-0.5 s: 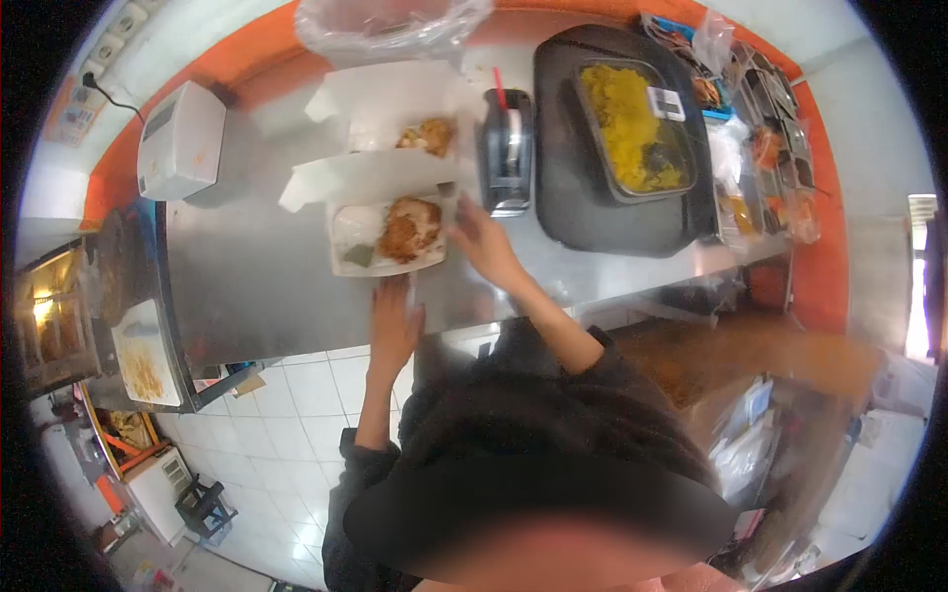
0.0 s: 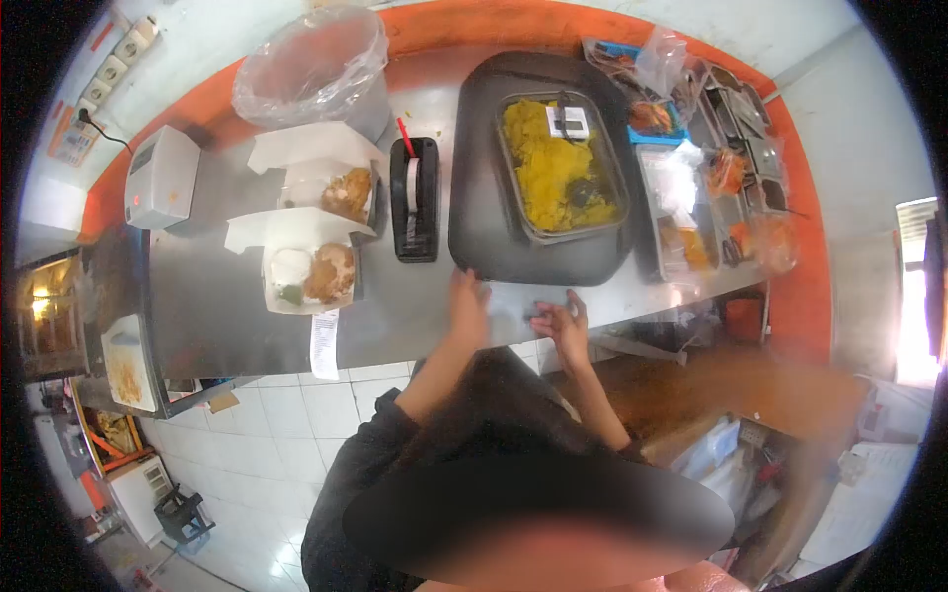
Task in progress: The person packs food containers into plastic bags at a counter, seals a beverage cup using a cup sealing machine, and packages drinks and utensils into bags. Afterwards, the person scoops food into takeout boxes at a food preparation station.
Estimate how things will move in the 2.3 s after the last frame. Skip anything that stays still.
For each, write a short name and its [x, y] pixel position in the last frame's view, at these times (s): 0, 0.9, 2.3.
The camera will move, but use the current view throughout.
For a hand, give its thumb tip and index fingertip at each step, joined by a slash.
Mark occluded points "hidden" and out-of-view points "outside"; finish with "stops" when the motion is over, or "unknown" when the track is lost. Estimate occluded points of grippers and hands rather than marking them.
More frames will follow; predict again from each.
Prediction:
dark translucent food cover: [539, 167] [589, 66] [580, 12]
metal food scoop: [584, 194] [589, 184] [600, 176]
left hand: [469, 270]/[464, 265] [550, 94]/[578, 92] [546, 236]/[562, 249]
right hand: [556, 306]/[565, 292] [594, 195]/[604, 194] [622, 190]/[612, 191]

